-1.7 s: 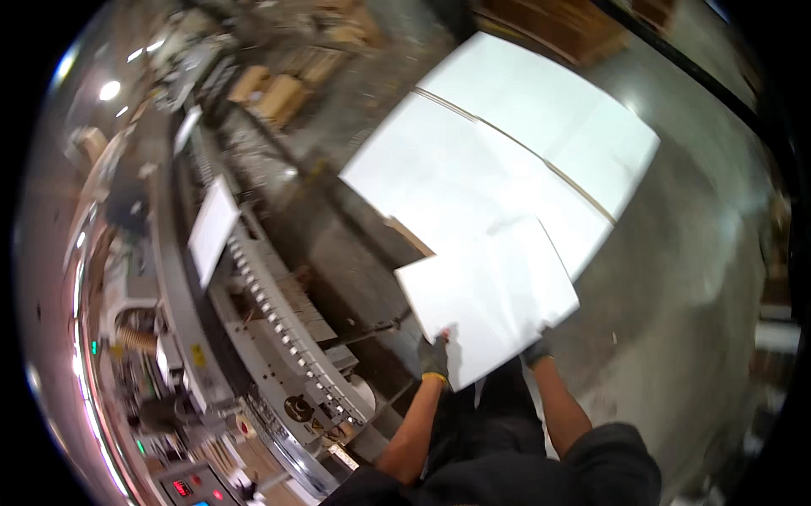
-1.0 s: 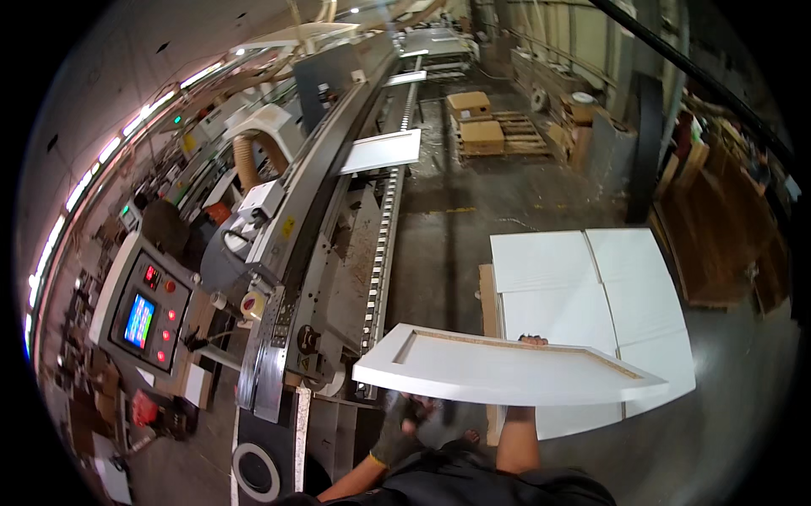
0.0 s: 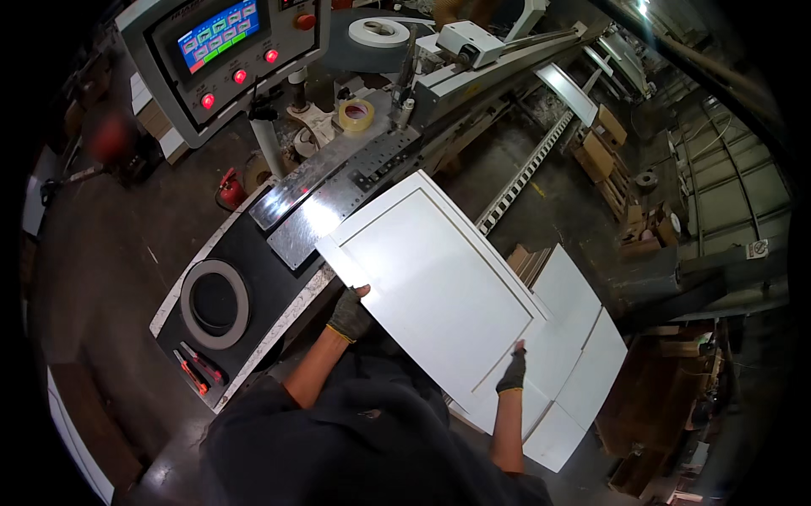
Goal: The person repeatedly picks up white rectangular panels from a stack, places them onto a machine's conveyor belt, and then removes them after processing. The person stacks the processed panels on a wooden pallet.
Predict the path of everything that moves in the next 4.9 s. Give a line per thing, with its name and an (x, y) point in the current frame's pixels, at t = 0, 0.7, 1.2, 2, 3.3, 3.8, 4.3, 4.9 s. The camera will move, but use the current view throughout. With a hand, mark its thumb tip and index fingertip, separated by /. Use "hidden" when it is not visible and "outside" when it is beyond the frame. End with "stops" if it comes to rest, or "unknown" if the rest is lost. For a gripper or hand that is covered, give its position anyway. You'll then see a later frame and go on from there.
white grooved rectangular panel: (431, 288) (395, 249) (397, 243) (445, 213) (564, 85) stops
white grooved rectangular panel: (522, 405) (522, 405) (522, 405) (522, 405) (500, 390) (476, 398) (477, 379) (512, 366)
left hand: (365, 289)/(373, 274) (325, 253)/(336, 256) (329, 248)/(334, 263) (365, 197)/(371, 211) (453, 255)/(440, 237) (450, 251)/(435, 228) (464, 337)/(455, 346) (534, 367)/(538, 353)
right hand: (522, 340)/(508, 337) (487, 291)/(477, 297) (491, 296)/(482, 306) (507, 244)/(497, 252) (455, 369)/(473, 382) (442, 405)/(428, 410) (434, 393)/(430, 378) (479, 393)/(480, 378)

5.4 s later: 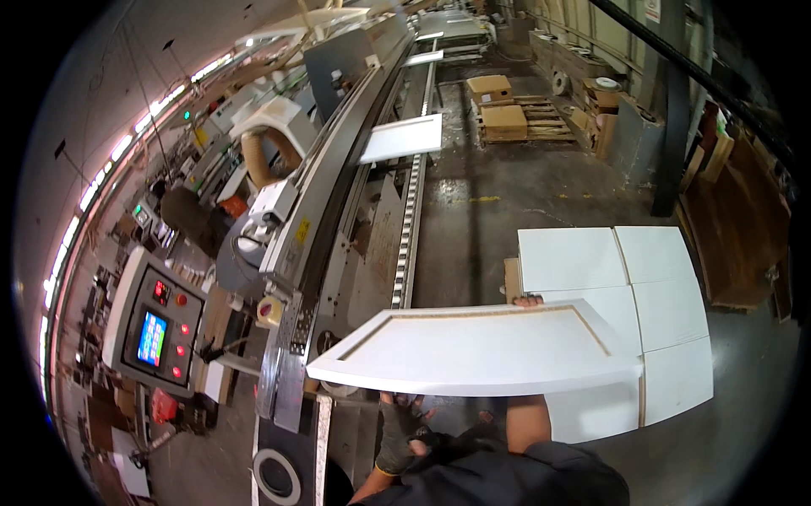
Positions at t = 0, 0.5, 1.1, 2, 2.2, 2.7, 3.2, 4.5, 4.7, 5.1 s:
white grooved rectangular panel: (475, 350) (392, 378) (364, 383) (352, 378) (349, 376) (354, 355) (367, 310) (409, 216) stops
left hand: (412, 434)/(396, 383) (369, 407)/(380, 400) (373, 427)/(374, 421) (340, 410)/(352, 406) (324, 408)/(335, 408) (330, 392)/(342, 395) (330, 352)/(346, 351) (393, 363)/(383, 362) (386, 364)/(374, 361) (381, 358)/(354, 347)
right hand: (549, 303)/(539, 302) (504, 306)/(479, 308) (486, 385)/(487, 394) (449, 369)/(457, 376) (455, 370)/(461, 378) (464, 353)/(464, 365) (444, 311)/(454, 323) (540, 453)/(533, 452) (551, 438)/(541, 438) (536, 435)/(532, 445)

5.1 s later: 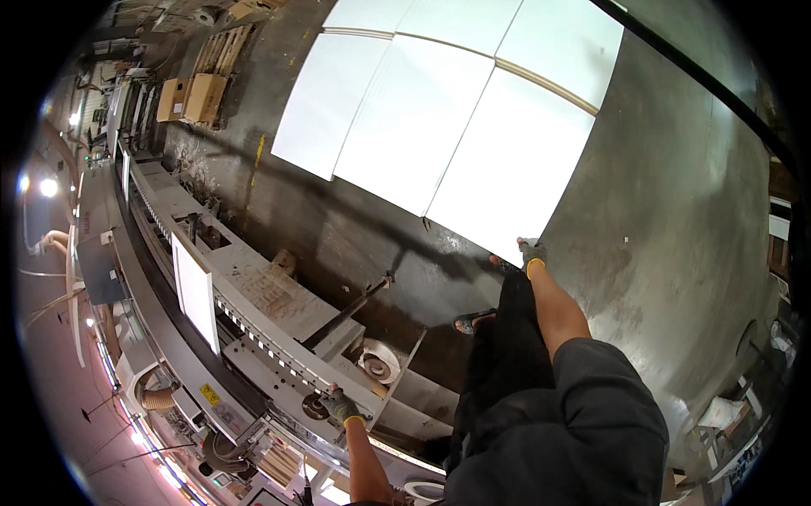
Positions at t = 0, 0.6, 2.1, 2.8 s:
white grooved rectangular panel: (513, 164) (511, 205) (329, 429) (349, 418)
left hand: (334, 383)/(320, 396) (435, 287)/(445, 286) (373, 484)/(364, 454) (379, 453)/(373, 434)
right hand: (518, 237)/(529, 243) (503, 306)/(506, 297) (384, 224)/(348, 245) (358, 327)/(377, 306)

